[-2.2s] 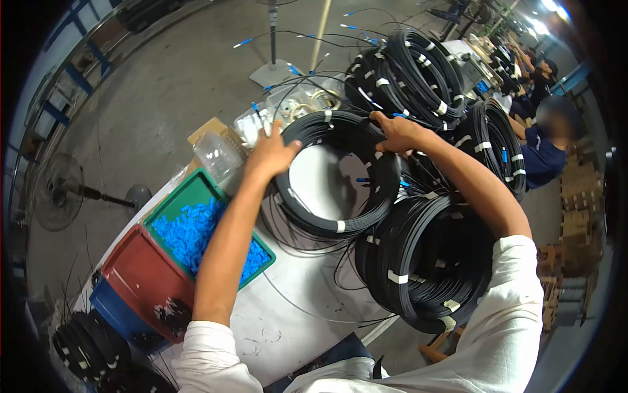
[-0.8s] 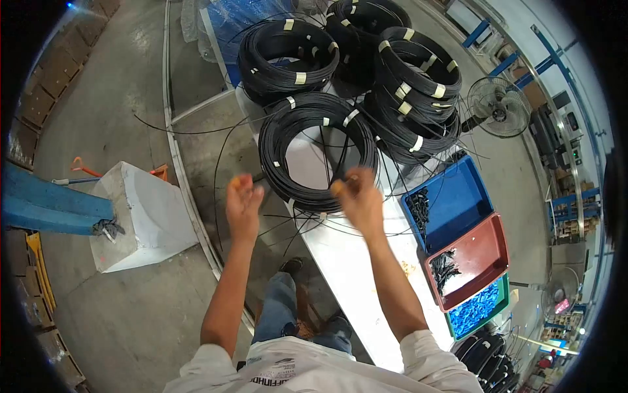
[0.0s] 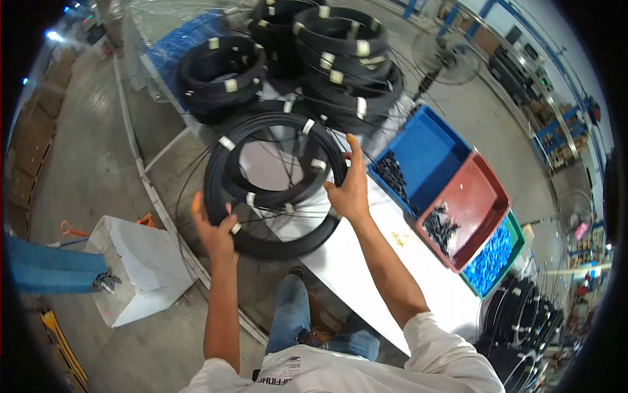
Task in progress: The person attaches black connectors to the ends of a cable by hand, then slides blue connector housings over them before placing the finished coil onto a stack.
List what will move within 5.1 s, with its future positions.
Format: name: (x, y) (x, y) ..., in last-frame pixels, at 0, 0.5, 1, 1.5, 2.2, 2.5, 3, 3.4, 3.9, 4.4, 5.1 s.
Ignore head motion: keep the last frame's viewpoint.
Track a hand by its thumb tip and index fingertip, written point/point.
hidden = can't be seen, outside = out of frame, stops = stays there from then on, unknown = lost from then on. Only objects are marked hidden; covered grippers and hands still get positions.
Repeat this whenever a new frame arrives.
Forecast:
black cable coil with white tape: (277, 185) (364, 314) (389, 326) (391, 322) (383, 314) (377, 318) (377, 311) (390, 298) (390, 294) stops
left hand: (234, 217)/(200, 191) (332, 305)/(329, 274) (391, 295)/(409, 283) (401, 292)/(406, 280) (336, 367)/(344, 340) (343, 349)/(334, 324) (344, 328)/(327, 305) (356, 300)/(362, 273) (410, 198)/(411, 197) (403, 170)/(420, 171) (399, 161)/(406, 163)
right hand: (330, 181)/(354, 136) (395, 332)/(420, 315) (392, 366)/(414, 355) (359, 380)/(353, 368) (331, 353)/(328, 337) (412, 277)/(428, 271) (419, 260)/(426, 247) (426, 248)/(425, 242) (414, 257)/(410, 242) (414, 256)/(412, 247) (413, 256)/(413, 241)

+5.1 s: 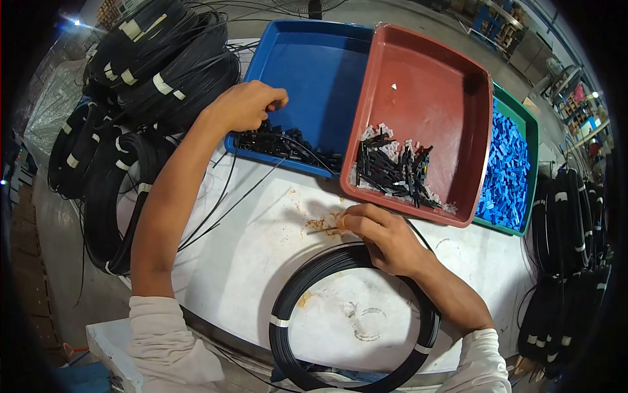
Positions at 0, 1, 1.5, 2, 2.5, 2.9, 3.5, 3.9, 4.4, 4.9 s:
black cable coil with white tape: (354, 319) (377, 335) (381, 344) (381, 347) (383, 349) (383, 348) (380, 346) (377, 342) (373, 327) (378, 336)
small black connector boot: hidden (276, 113) (372, 199) (390, 235) (392, 247) (394, 254) (388, 249) hidden hidden hidden
left hand: (262, 110)/(275, 106) (273, 117)/(276, 110) (374, 199)/(367, 171) (389, 239)/(381, 210) (391, 252)/(382, 221) (393, 259)/(384, 229) (390, 253)/(386, 227) (268, 118)/(283, 109) (305, 143)/(325, 132) (303, 137)/(317, 129)
right hand: (362, 245)/(342, 224) (402, 253)/(396, 238) (430, 244)/(427, 236) (430, 256)/(430, 247) (423, 266)/(422, 256) (424, 268)/(424, 258) (424, 270)/(420, 262) (426, 264)/(421, 257) (424, 255)/(423, 245) (425, 258)/(424, 251)

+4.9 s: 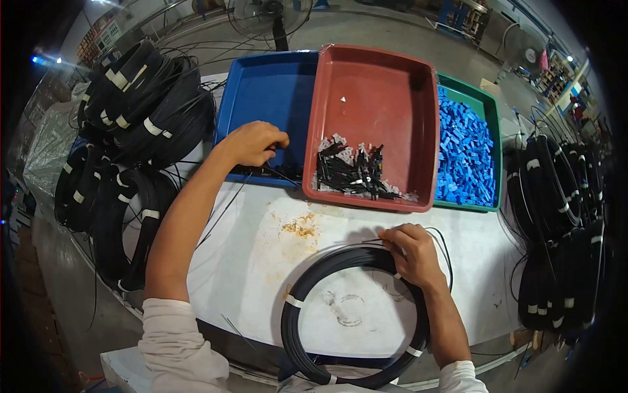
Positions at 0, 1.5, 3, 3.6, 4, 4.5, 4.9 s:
black cable coil with white tape: (355, 317) (368, 328) (367, 329) (368, 325) (368, 316) stops
small black connector boot: (279, 145) (371, 238) (380, 250) (380, 251) (383, 251) hidden hidden
left hand: (270, 157)/(281, 149) (371, 244)/(369, 232) (376, 254)/(379, 243) (370, 255)/(377, 248) (373, 254)/(384, 239) (320, 190)/(328, 184) (346, 150)/(360, 142)
right hand: (388, 243)/(384, 237) (401, 251)/(402, 246) (399, 254)/(395, 249) (384, 264)/(386, 247) (390, 262)/(388, 253) (386, 270)/(382, 257) (386, 270)/(382, 256)

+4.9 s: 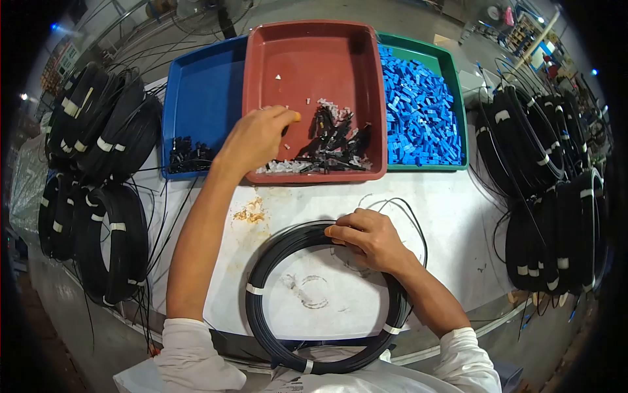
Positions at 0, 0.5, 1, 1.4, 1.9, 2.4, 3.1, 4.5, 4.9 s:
black cable coil with white tape: (327, 298) (333, 298) (336, 301) (335, 305) (332, 312) (332, 311) (332, 310) (333, 316) (330, 319)
black connector body: hidden hidden (319, 130) (323, 119) (311, 186) (307, 215) (319, 216) (329, 231) (336, 236)
left hand: (279, 128)/(294, 117) (325, 130)/(325, 125) (313, 134)/(321, 126) (320, 122)/(322, 106) (312, 192)/(304, 164) (304, 215)/(299, 193) (320, 225)/(306, 202) (331, 234)/(329, 224) (332, 237)/(331, 237)
right hand: (342, 246)/(332, 232) (343, 247)/(333, 234) (345, 248)/(332, 233) (345, 246)/(333, 235) (345, 241)/(344, 234) (342, 233)/(345, 227) (344, 229)/(345, 222) (346, 233)/(348, 228) (354, 240)/(353, 237)

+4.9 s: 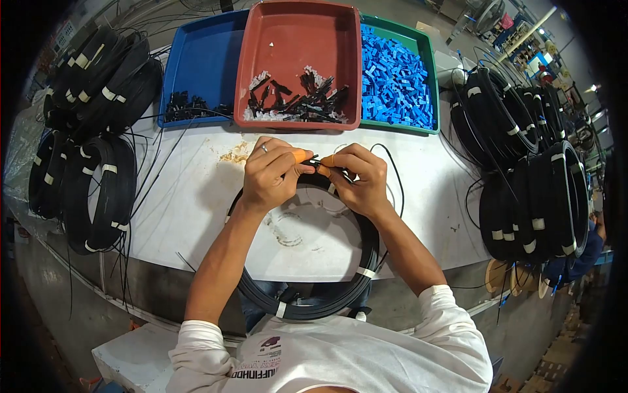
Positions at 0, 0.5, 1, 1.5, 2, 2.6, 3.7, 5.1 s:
right hand: (327, 169)/(326, 162) (327, 170)/(327, 162) (321, 169)/(324, 163) (319, 168)/(323, 166) (321, 168)/(323, 166) (320, 171)/(324, 168) (340, 162)/(336, 155) (324, 169)/(326, 156)

